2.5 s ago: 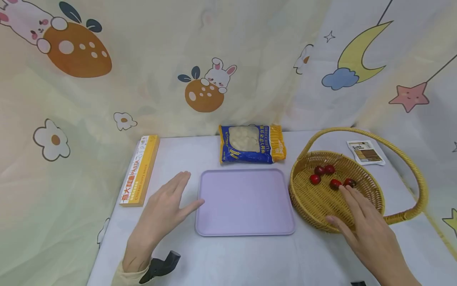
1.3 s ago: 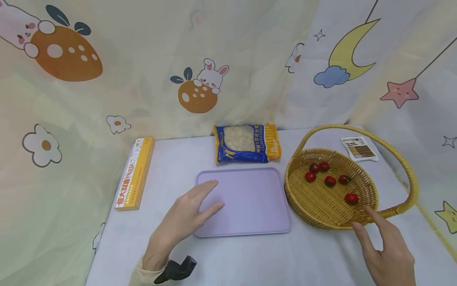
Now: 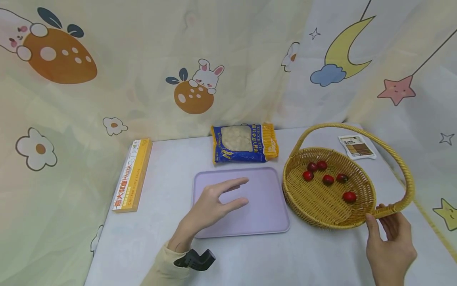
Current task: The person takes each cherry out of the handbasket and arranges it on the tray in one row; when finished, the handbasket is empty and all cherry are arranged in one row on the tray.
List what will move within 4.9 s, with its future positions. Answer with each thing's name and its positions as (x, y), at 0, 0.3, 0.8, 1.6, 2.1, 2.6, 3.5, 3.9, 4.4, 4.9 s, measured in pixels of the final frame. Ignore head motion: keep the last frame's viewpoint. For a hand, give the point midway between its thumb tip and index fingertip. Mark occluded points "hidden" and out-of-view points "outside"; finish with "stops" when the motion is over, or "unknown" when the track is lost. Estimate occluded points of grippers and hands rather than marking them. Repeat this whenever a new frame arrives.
left hand: (249, 192) (256, 189) (260, 185) (276, 172) (283, 169) (296, 169) (312, 165) (315, 164) (317, 172) (317, 177)

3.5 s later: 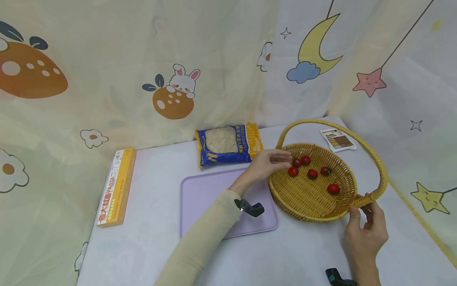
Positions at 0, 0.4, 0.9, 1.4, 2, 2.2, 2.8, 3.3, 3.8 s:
red cherry: (293, 172) (293, 172) (293, 172) (295, 173) (295, 174) (296, 173) (288, 168) (258, 168) (221, 180)
left hand: (294, 160) (297, 160) (301, 167) (301, 173) (301, 176) (302, 175) (293, 168) (263, 170) (224, 182)

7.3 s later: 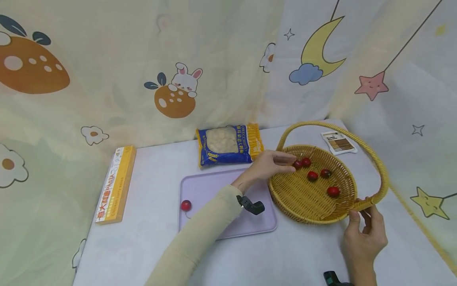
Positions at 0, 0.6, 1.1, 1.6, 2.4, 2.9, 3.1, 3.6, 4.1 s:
dark red cherry: (297, 164) hidden hidden hidden (301, 166) (303, 170) (304, 169) (302, 170) (274, 179)
left hand: (299, 164) (310, 160) (309, 158) (306, 158) (305, 165) (308, 170) (308, 169) (305, 171) (277, 179)

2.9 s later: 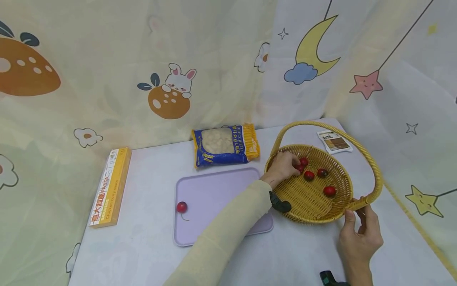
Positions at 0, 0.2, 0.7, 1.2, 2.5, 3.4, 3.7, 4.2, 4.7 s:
dark red cherry: (299, 169) (300, 169) (298, 170) (270, 179) (196, 201) (194, 205) stops
left hand: (304, 169) (304, 169) (301, 171) (273, 180) (197, 203) (195, 207) (196, 204) (220, 193) (268, 175)

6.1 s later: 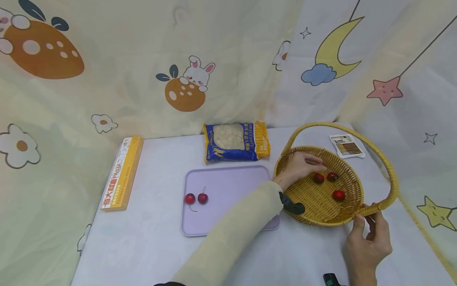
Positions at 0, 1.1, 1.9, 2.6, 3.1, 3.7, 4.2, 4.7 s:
red cherry: (318, 178) (319, 178) (319, 178) (318, 181) (298, 182) (268, 180) (236, 181) (222, 189)
left hand: (328, 166) (326, 177) (327, 177) (326, 180) (305, 181) (274, 181) (241, 180) (226, 188)

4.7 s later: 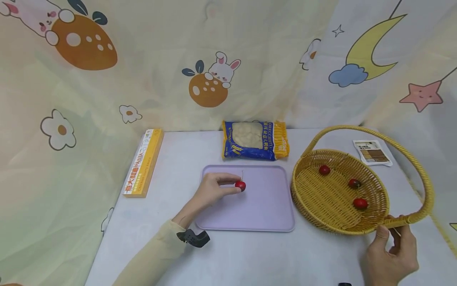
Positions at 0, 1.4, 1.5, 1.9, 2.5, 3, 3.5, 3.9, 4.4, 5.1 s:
red cherry: (240, 186) (230, 194) stops
left hand: (243, 186) (234, 198) (234, 198) (238, 193) (274, 183) (308, 175) (331, 171) (338, 168) stops

